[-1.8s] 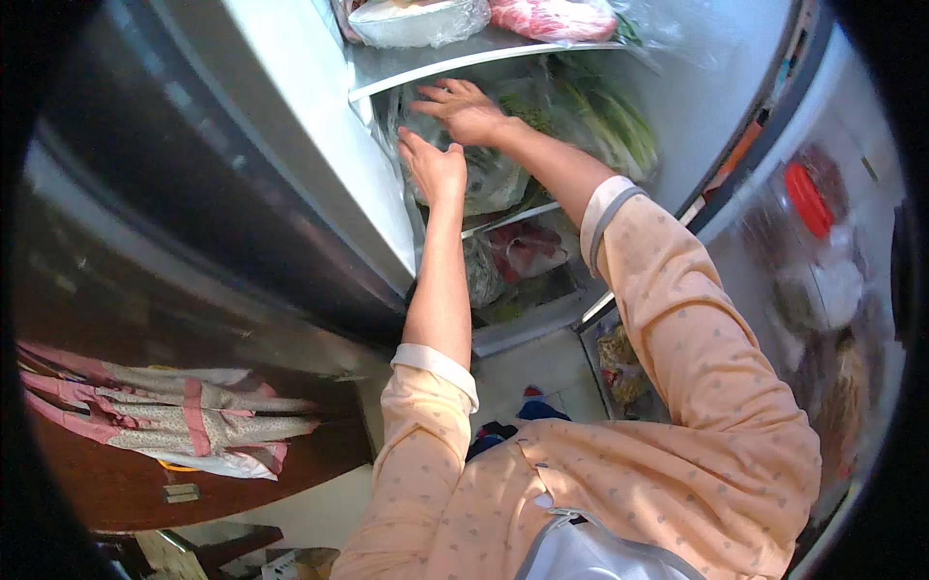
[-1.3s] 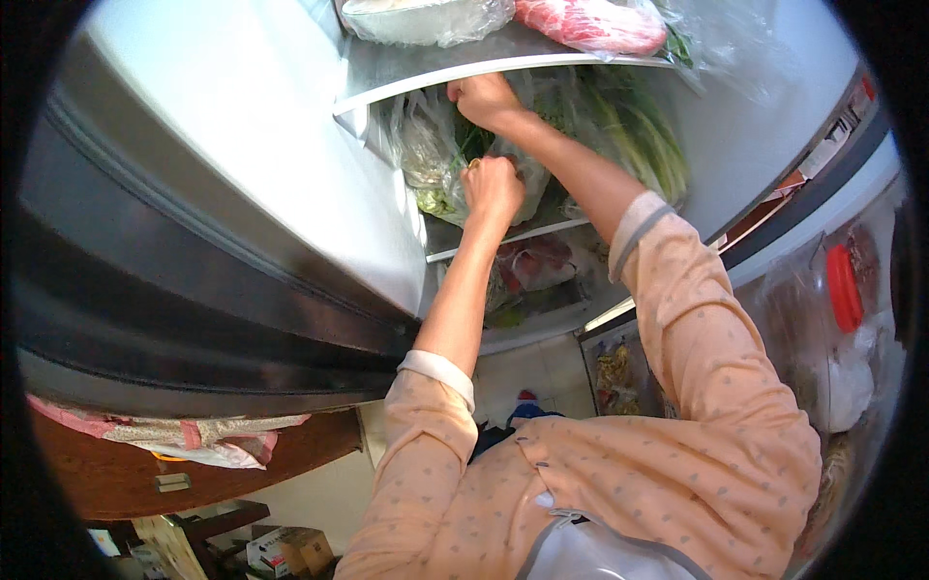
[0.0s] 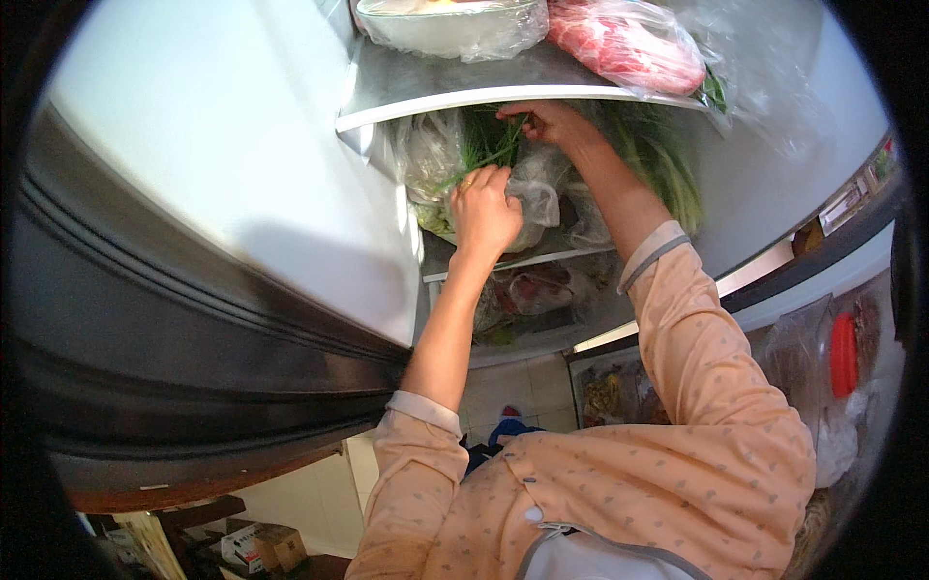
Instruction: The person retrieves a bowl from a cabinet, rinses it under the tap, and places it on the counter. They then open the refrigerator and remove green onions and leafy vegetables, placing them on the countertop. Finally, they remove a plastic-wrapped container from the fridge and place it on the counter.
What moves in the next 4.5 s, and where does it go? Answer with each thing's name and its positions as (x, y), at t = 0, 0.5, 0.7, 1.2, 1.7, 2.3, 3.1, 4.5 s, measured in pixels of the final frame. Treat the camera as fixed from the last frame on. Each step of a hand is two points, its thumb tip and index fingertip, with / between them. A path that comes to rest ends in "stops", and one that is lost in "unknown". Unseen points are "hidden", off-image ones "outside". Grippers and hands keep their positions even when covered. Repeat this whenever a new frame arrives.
bunch of green onions: (496, 142) (562, 139) (639, 177) (717, 223) (714, 322) (625, 354) outside outside
large clear bag of long beans and greens: (511, 191) (509, 188) (510, 189) (499, 191) (498, 182) (493, 188) (483, 195) (483, 195)
left hand: (507, 195)/(504, 167) (494, 173)/(487, 160) (509, 127)/(504, 119) (487, 107)/(485, 86) (551, 173)/(543, 143) (502, 160)/(493, 140) outside outside
right hand: (502, 111)/(508, 108) (596, 117)/(595, 117) (654, 167)/(650, 163) (785, 290)/(774, 262) (751, 356)/(754, 342) (668, 359)/(666, 351) outside outside

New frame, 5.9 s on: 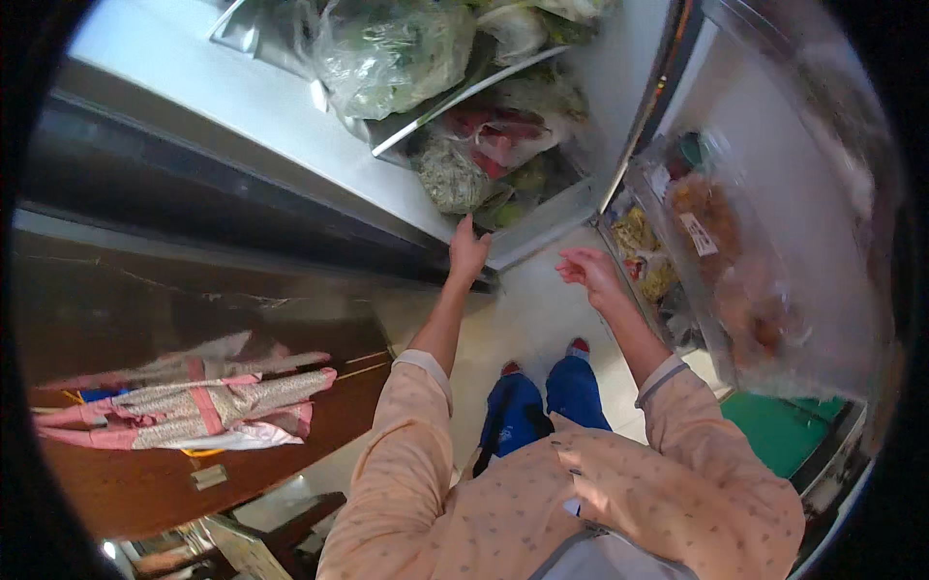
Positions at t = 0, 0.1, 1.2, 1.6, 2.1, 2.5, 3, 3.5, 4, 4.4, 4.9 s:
large clear bag of long beans and greens: (392, 55) (392, 55) (414, 31) (379, 30) stops
left hand: (491, 243)/(472, 219) (487, 233)/(467, 210) (480, 61)/(452, 20) (498, 210)/(474, 185) (473, 194)/(466, 180) (480, 209)/(472, 190) (482, 212)/(485, 198) (458, 185)/(464, 175) (511, 216)/(517, 200) (487, 213)/(484, 212) (482, 205)/(479, 208)
right hand: (572, 258)/(564, 258) (568, 248)/(560, 249) (535, 255)/(533, 260) (510, 208)/(506, 194) (502, 139)/(496, 113) (510, 146)/(497, 128) (520, 149)/(505, 135) (545, 168)/(534, 150) (547, 193)/(543, 178) (537, 182)/(550, 165) (531, 173)/(537, 158)

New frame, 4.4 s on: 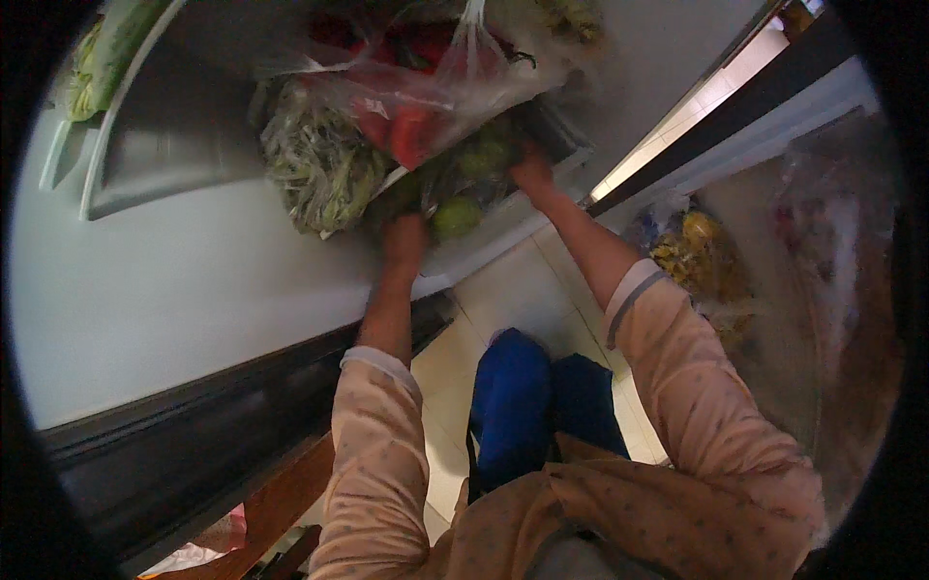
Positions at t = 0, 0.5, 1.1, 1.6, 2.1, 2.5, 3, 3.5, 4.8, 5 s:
clear bag of red peppers: (406, 90) (406, 90) (412, 83) (396, 78) (388, 57) (395, 57) (387, 62) (387, 58) (391, 53) (424, 75)
clear bag of round green produce: (457, 186) (455, 180) (403, 202) (448, 220) stops
left hand: (422, 217)/(418, 215) (414, 204)/(411, 208) (508, 152)/(514, 121) (388, 62)/(360, 36) (481, 10)/outside (482, 31)/(486, 11) (463, 30)/(456, 23) (460, 26)/outside (517, 48)/(533, 12) (406, 8)/outside
right hand: (501, 159)/(521, 132) (490, 145)/(499, 121) (488, 159)/(490, 127) (432, 84)/(421, 55) (524, 32)/(528, 27) outside outside outside outside outside

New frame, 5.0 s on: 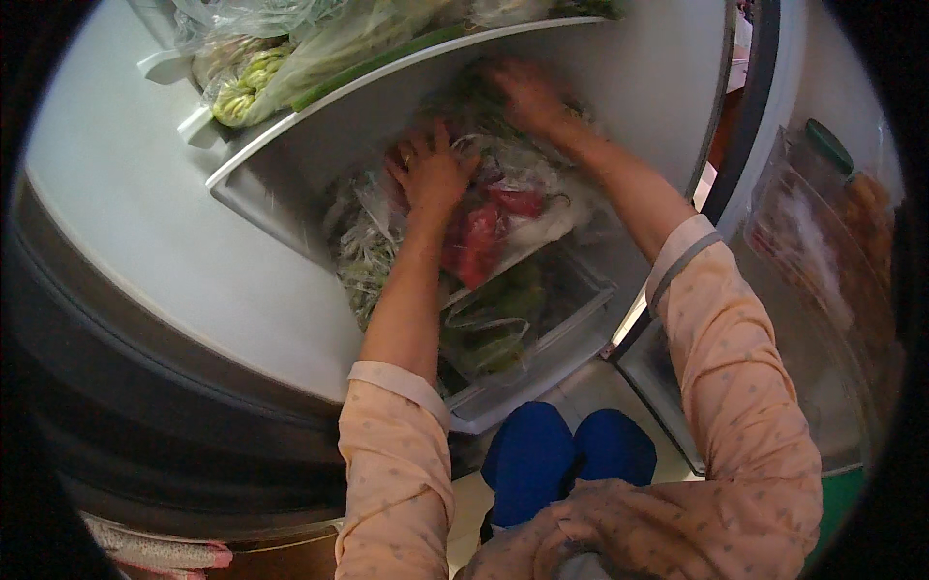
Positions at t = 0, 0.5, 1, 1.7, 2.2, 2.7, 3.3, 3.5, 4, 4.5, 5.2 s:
large clear bag of long beans and greens: (305, 41) (305, 41) (305, 41) (305, 41) (305, 41) (305, 41) (305, 41) (305, 41) (324, 38) (317, 39) (326, 44)
clear bag of red peppers: (476, 220) (480, 224) (489, 221) (484, 221) (492, 223) (489, 226) (482, 166) stops
clear bag of leafy stalk vegetables: (515, 116) (510, 121) (515, 116) (492, 111) (498, 110) (583, 88) (583, 88) (583, 88) hidden hidden hidden
left hand: (470, 158)/(448, 121) (453, 198)/(446, 180) (475, 205)/(453, 192) (482, 211)/(460, 184) (479, 213)/(460, 184) (474, 213)/(467, 192) (510, 147)/(521, 114) (457, 35)/outside (324, 44)/(297, 21) (294, 50)/(283, 25) (364, 46)/(347, 41)
right hand: (491, 97)/(486, 68) (512, 124)/(505, 114) (500, 120)/(482, 114) (477, 160)/(455, 154) (509, 146)/(483, 139) (494, 161)/(470, 152) (481, 154)/(472, 147) (509, 148)/(502, 135) (560, 58)/(552, 37) (570, 21)/(580, 16) (610, 1)/(636, 7)

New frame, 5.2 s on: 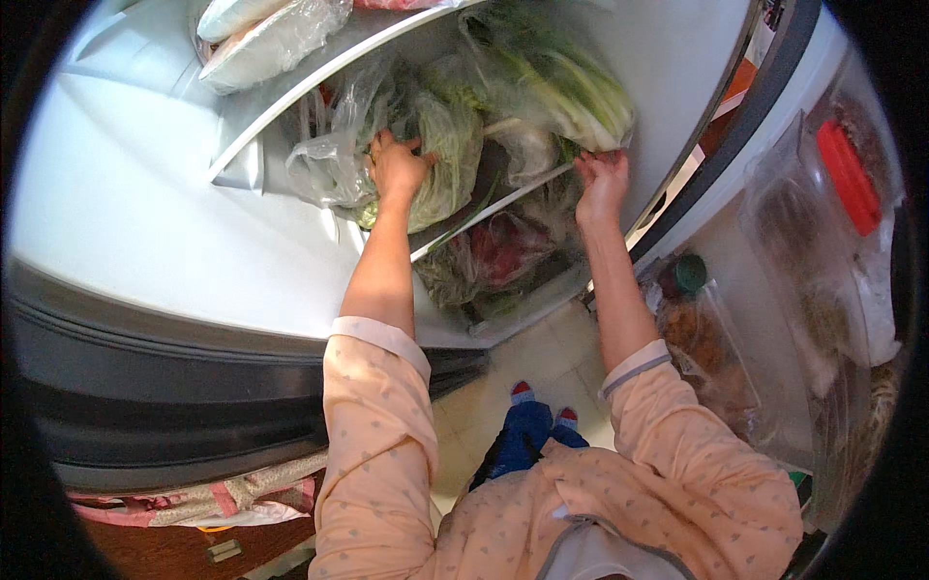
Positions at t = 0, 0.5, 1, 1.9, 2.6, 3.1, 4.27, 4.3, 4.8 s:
bagged long white-stemmed cabbage: (563, 80) (561, 80) (485, 90) (471, 82) (519, 89) stops
left hand: (435, 158)/(417, 142) (424, 157)/(413, 135) (470, 84)/(427, 78) (446, 94)/(427, 88) (557, 53)/(566, 25) outside (538, 245)/(543, 231) (537, 245)/(541, 231) (542, 208)/(553, 190)
right hand: (590, 156)/(613, 141) (613, 127)/(643, 124) (483, 167)/(495, 127) (489, 157)/(471, 129) (555, 18)/outside outside (571, 203)/(571, 195) (569, 203)/(570, 196) (573, 199)/(577, 184)

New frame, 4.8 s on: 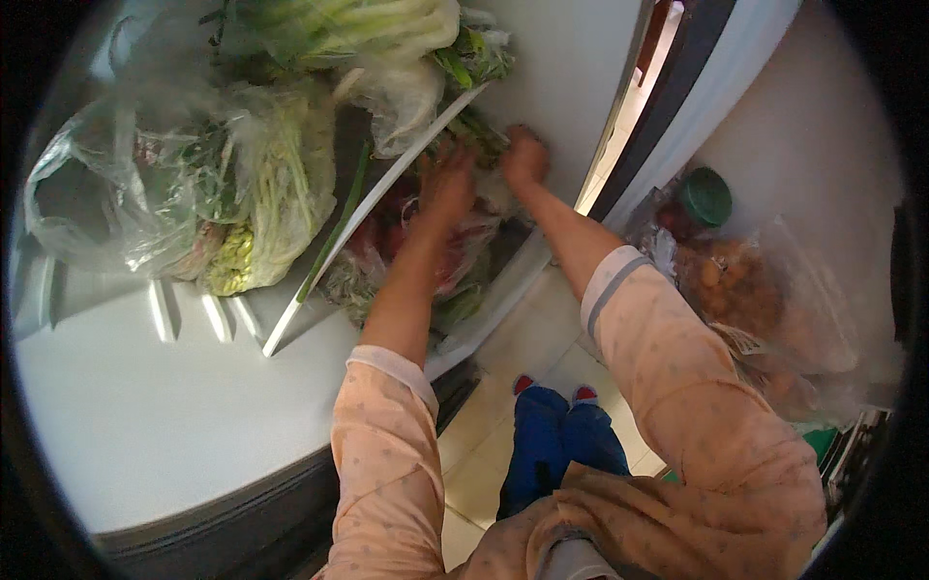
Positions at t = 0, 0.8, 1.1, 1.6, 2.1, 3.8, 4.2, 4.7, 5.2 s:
clear bag of red peppers: (428, 239) (416, 237) (414, 233) (409, 234) (415, 234) (445, 234) stops
leafy celtuce stalk: (476, 138) (448, 149) (461, 142) (469, 147) (460, 145) (435, 294) (448, 286) (447, 277) (436, 281)
clear bag of leafy stalk vegetables: (483, 152) (465, 159) (470, 159) (467, 164) (465, 164) (465, 164) (473, 162) (456, 158) (453, 154)
left hand: (465, 175)/(472, 148) (455, 209)/(459, 190) (462, 207)/(467, 195) (476, 221)/(481, 208) (482, 221)/(483, 199) (432, 282)/(425, 273) (439, 276)/(432, 264) (446, 272)/(438, 257) (429, 273)/(422, 260)
right hand: (504, 151)/(503, 130) (467, 149)/(469, 141) (440, 118)/(448, 98) (449, 136)/(456, 117) (447, 116)/(447, 119) (493, 198)/(489, 182) (522, 211)/(516, 191) (479, 153)/(486, 150) (467, 142)/(482, 127)

